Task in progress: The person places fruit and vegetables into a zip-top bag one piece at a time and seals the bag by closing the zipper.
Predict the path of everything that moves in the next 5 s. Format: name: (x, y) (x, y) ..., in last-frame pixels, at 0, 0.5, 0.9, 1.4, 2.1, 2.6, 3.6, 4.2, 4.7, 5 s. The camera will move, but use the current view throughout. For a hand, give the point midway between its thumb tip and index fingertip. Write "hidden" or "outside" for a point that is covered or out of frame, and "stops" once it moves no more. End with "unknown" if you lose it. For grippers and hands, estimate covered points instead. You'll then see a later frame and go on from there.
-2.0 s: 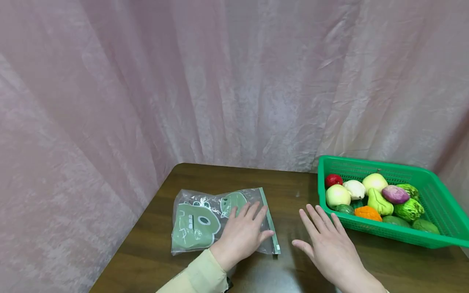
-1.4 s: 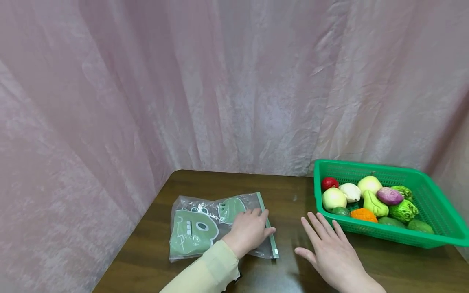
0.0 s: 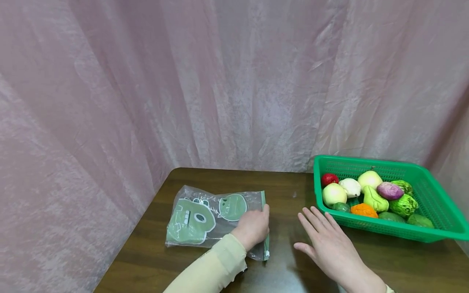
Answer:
clear zip-top bag with green dinosaur print: (218, 220) (217, 216) (225, 211) (232, 206) (235, 202) (240, 196) (238, 192) (236, 192) (238, 191) (242, 187)
left hand: (262, 219) (255, 216) (259, 209) (269, 205) (266, 199) (252, 189) (256, 186) (254, 182) (255, 180) (259, 176)
right hand: (294, 229) (292, 227) (280, 224) (276, 218) (279, 215) (290, 216) (293, 209) (317, 205) (318, 207) (319, 210)

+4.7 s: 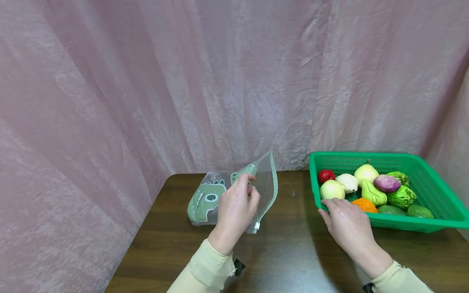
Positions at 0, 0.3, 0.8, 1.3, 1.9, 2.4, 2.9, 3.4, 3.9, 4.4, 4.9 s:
clear zip-top bag with green dinosaur print: (233, 196) (238, 192) (248, 181) (260, 175) (269, 179) stops
left hand: (250, 183) (255, 179) (265, 172) (277, 165) (291, 164) stops
right hand: (317, 207) (318, 209) (317, 209) (317, 209) (317, 210) (316, 210) (318, 208) (345, 189) (370, 184) (379, 185) (381, 186)

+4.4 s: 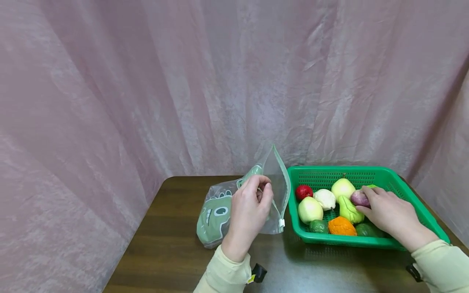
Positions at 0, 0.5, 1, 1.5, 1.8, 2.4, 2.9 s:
purple and white vegetable: (362, 199) (361, 199) (361, 200) (362, 200) (362, 198) (334, 190) (314, 180)
right hand: (357, 201) (358, 202) (358, 203) (358, 202) (359, 202) (329, 192) (313, 182)

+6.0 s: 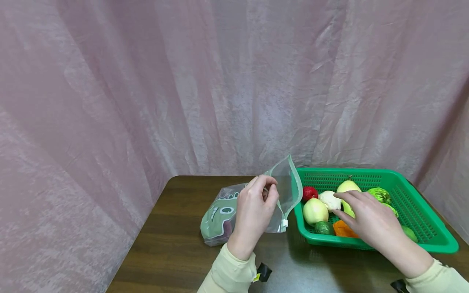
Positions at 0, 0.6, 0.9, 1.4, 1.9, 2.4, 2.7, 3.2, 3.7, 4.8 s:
wrinkled orange vegetable: (344, 230) (344, 230) (344, 230) (344, 228) (343, 227) (343, 226) (343, 226) (345, 222) (343, 212) (315, 183)
right hand: (331, 205) (339, 218) (340, 222) (339, 224) (338, 227) (337, 227) (336, 226) (338, 220) (335, 210) (316, 184)

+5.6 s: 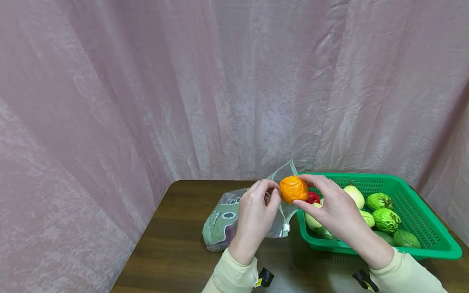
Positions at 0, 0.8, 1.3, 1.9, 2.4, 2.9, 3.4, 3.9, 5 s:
wrinkled orange vegetable: (293, 190) (256, 208) (234, 219) stops
right hand: (294, 191) (292, 195) (308, 196) (321, 211) (324, 224) (322, 230) (321, 230) (322, 233) (323, 227)

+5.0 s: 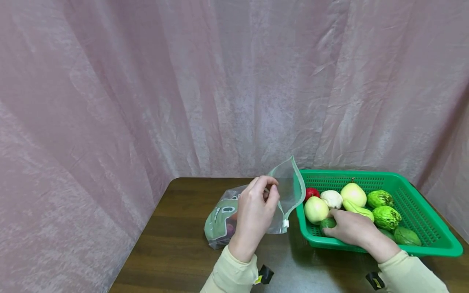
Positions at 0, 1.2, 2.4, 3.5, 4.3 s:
small dark green fruit: (329, 225) (330, 209) (309, 183) hidden hidden
right hand: (323, 225) (325, 205) (312, 182) (295, 189) unknown

